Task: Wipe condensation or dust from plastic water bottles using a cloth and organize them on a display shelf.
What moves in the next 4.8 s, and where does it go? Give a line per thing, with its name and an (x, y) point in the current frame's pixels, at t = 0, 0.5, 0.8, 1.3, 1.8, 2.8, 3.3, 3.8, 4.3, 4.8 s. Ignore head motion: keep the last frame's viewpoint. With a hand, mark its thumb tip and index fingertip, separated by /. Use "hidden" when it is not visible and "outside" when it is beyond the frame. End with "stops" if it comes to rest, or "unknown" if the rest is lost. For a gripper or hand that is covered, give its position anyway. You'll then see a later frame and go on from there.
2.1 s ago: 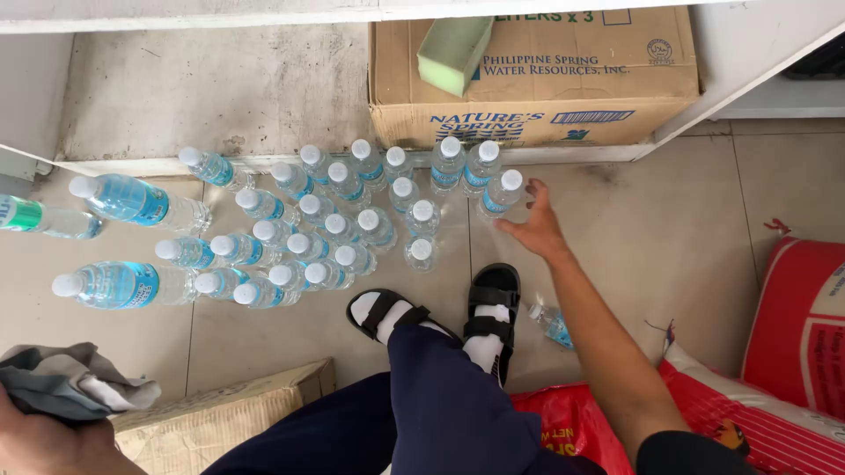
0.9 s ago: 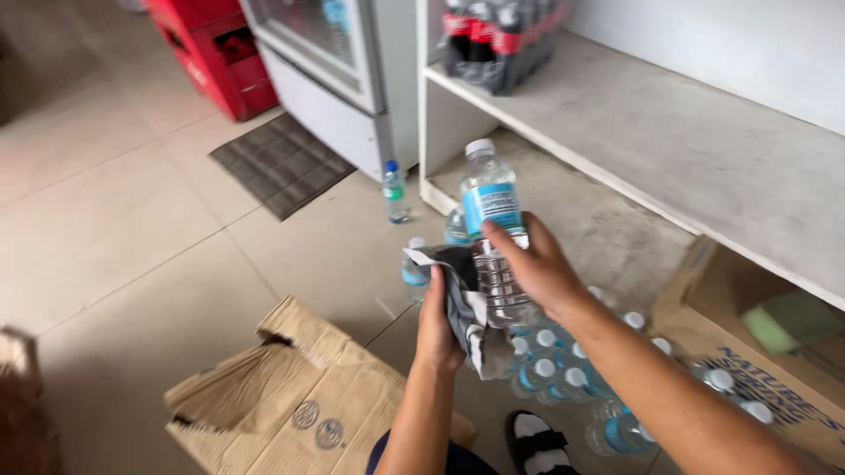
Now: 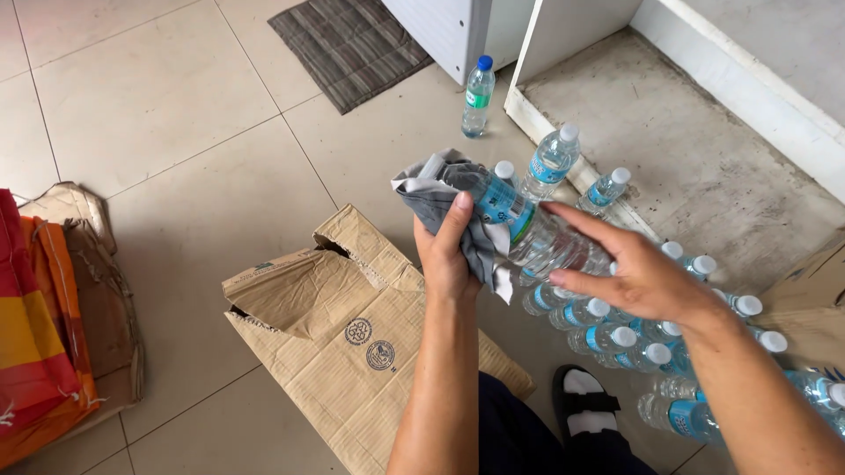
clear water bottle with blue label and white cap: (522, 227) (524, 255) (511, 230) (617, 153) (629, 160) (656, 152) (679, 148) (660, 158) (649, 160) (664, 151)
gray and white cloth: (452, 214) (444, 222) (446, 221) (567, 243) (563, 271) (596, 262) (604, 247) (579, 254) (572, 257) (568, 253)
left hand: (460, 201)/(454, 181) (442, 198)/(435, 190) (441, 192)/(436, 186) (620, 266)/(573, 203) (586, 240)/(574, 241) (556, 227)/(554, 200) (612, 267)/(594, 228) (604, 257)/(584, 238) (598, 261)/(578, 246) (602, 251)/(588, 250)
right hand: (559, 287)/(546, 204) (542, 289)/(537, 247) (520, 281)/(543, 233) (668, 183)/(585, 171) (680, 168)/(592, 163) (722, 136)/(612, 157) (744, 148)/(658, 152) (718, 155)/(649, 144) (716, 156)/(635, 153) (716, 154)/(649, 146)

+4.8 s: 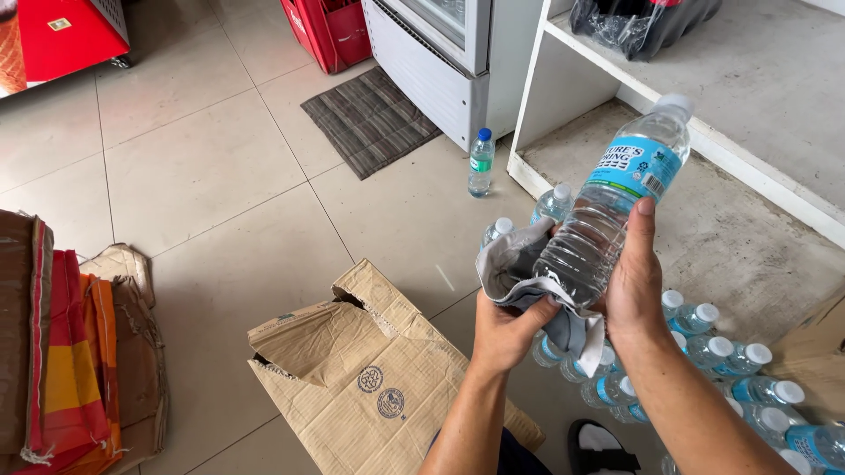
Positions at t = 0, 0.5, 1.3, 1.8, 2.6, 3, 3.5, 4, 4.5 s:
clear water bottle with blue label and white cap: (613, 202) (614, 205) (598, 196) (603, 196) (533, 236) (553, 237) (499, 298) (581, 213) (552, 240)
gray and white cloth: (539, 293) (536, 295) (528, 296) (545, 308) (494, 311) (503, 307) (448, 264) (512, 296) (529, 340)
left hand: (568, 290)/(555, 289) (561, 307)/(538, 227) (547, 292)/(542, 271) (517, 281)/(526, 266) (440, 253)/(485, 240) (454, 253)/(499, 247) (451, 252)/(476, 259) (458, 249)/(495, 242) (546, 297)/(534, 273)
right hand: (647, 204)/(605, 198) (639, 216)/(594, 203) (628, 203)/(580, 191) (582, 221)/(583, 203) (522, 273)/(574, 193) (526, 270)/(601, 185) (477, 330)/(493, 237) (565, 236)/(601, 181) (556, 220)/(549, 227)

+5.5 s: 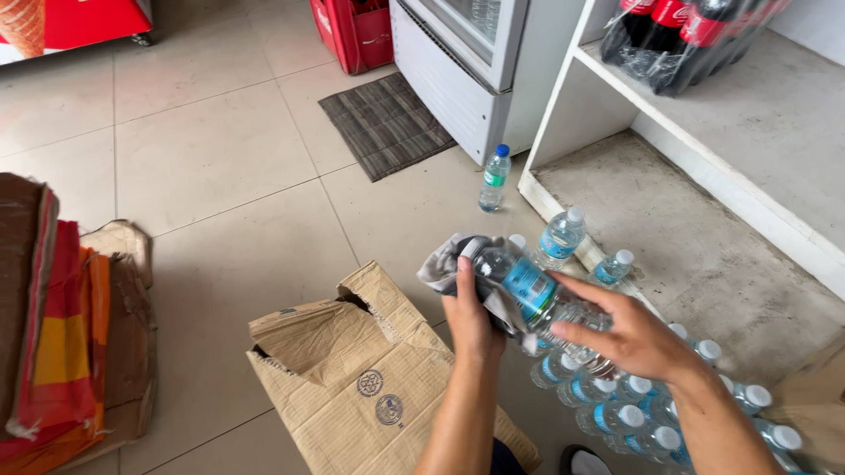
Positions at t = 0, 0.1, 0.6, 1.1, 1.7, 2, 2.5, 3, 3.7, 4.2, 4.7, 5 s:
clear water bottle with blue label and white cap: (541, 301) (548, 288) (596, 236) (592, 231) (535, 309) (533, 316) (589, 235) (530, 256) (516, 281) (520, 325) (512, 321) (505, 294)
gray and white cloth: (469, 280) (503, 290) (564, 300) (542, 312) (486, 309) (459, 306) (497, 275) (503, 304) (507, 318) (455, 296) (435, 290) (434, 270)
left hand: (462, 256)/(460, 250) (474, 271)/(504, 247) (536, 292)/(567, 264) (549, 297)/(551, 258) (476, 274)/(516, 264) (486, 277)/(521, 269) (479, 346)/(504, 342) (523, 291)/(546, 289) (498, 281)/(506, 272) (452, 270)/(464, 261) (437, 259)/(435, 256) (445, 241)/(439, 236)
right hand: (558, 330)/(546, 276) (568, 310)/(567, 261) (627, 261)/(622, 221) (591, 281)/(621, 223) (548, 339)/(544, 281) (559, 351)/(545, 293) (594, 278)/(605, 220) (527, 302)/(558, 243) (533, 331)/(541, 271) (543, 364)/(534, 304) (514, 365)/(508, 320) (506, 333)/(519, 303)

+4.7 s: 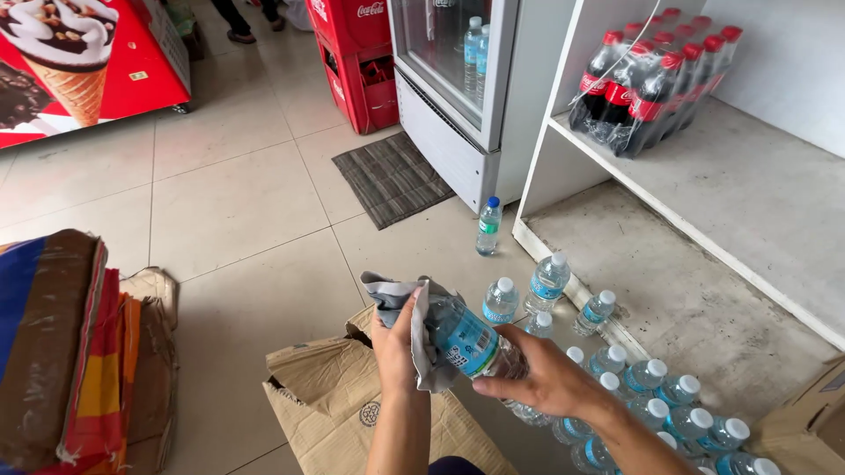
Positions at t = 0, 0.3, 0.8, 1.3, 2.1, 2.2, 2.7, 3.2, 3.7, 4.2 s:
clear water bottle with blue label and white cap: (481, 350) (472, 325) (499, 334) (493, 317) (466, 333) (462, 336) (474, 375) (457, 347) (478, 378) (476, 344)
gray and white cloth: (413, 323) (411, 304) (435, 307) (473, 312) (431, 328) (425, 330) (405, 340) (407, 329) (406, 340) (451, 331)
left hand: (414, 295)/(413, 293) (419, 279)/(415, 275) (439, 283)/(438, 280) (492, 308)/(476, 287) (437, 305)/(441, 304) (429, 305)/(434, 305) (417, 324)/(421, 307) (414, 310)/(414, 305) (419, 325)/(417, 308) (473, 315)/(450, 299)
right hand: (481, 389)/(478, 350) (474, 360)/(487, 334) (501, 336)/(511, 340) (507, 312)/(497, 332) (471, 375)/(485, 341) (473, 378)/(489, 344) (480, 388)/(466, 385) (464, 384)/(491, 358) (491, 390)/(472, 382) (495, 327)/(464, 349)

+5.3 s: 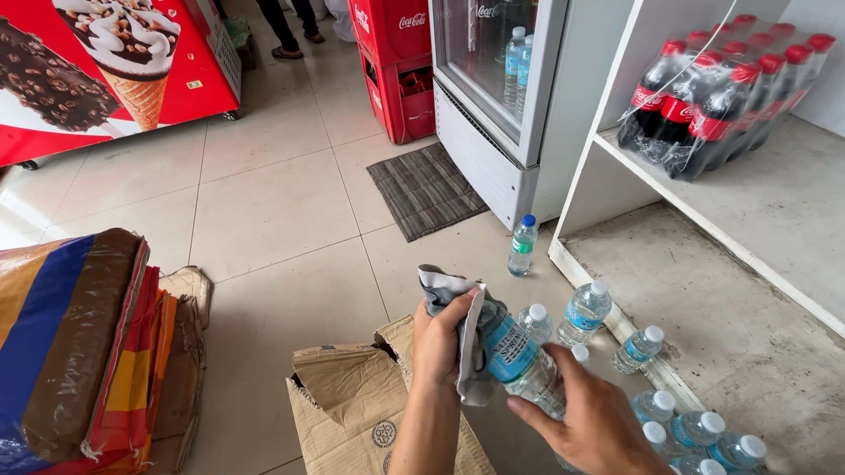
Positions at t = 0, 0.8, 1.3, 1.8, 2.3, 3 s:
clear water bottle with blue label and white cap: (518, 359) (509, 377) (505, 388) (500, 386) (495, 362) (556, 322)
gray and white cloth: (462, 323) (449, 332) (431, 342) (430, 342) (443, 339) (532, 371)
left hand: (470, 296)/(467, 283) (448, 293)/(450, 292) (441, 305)/(441, 295) (437, 301)/(442, 296) (457, 306)/(452, 295) (549, 349)/(520, 303)
right hand: (518, 401)/(537, 352) (529, 382)/(505, 377) (550, 375)/(536, 378) (525, 386)/(498, 391) (490, 394)/(502, 351) (569, 342)/(559, 334)

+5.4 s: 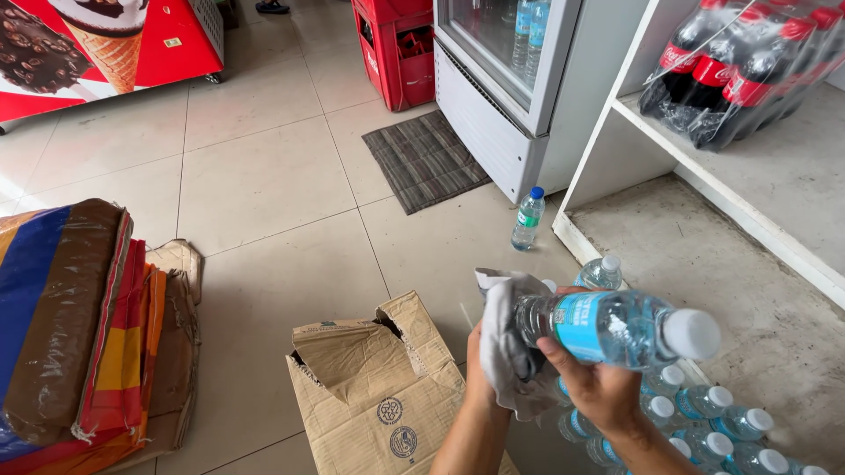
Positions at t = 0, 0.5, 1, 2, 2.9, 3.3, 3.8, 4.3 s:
clear water bottle with blue label and white cap: (601, 327) (604, 318) (593, 310) (573, 295) (601, 323) (615, 317) (573, 324) (557, 335)
gray and white cloth: hidden hidden (508, 392) (540, 368) (516, 373) (539, 387) (532, 395) (537, 378)
right hand: (544, 342)/(570, 299) (551, 345)/(560, 323) (581, 324)/(582, 325) (586, 310)/(575, 285) (612, 321)/(604, 287) (658, 284)/(611, 273) (601, 301)/(564, 288) (548, 326)/(550, 288)

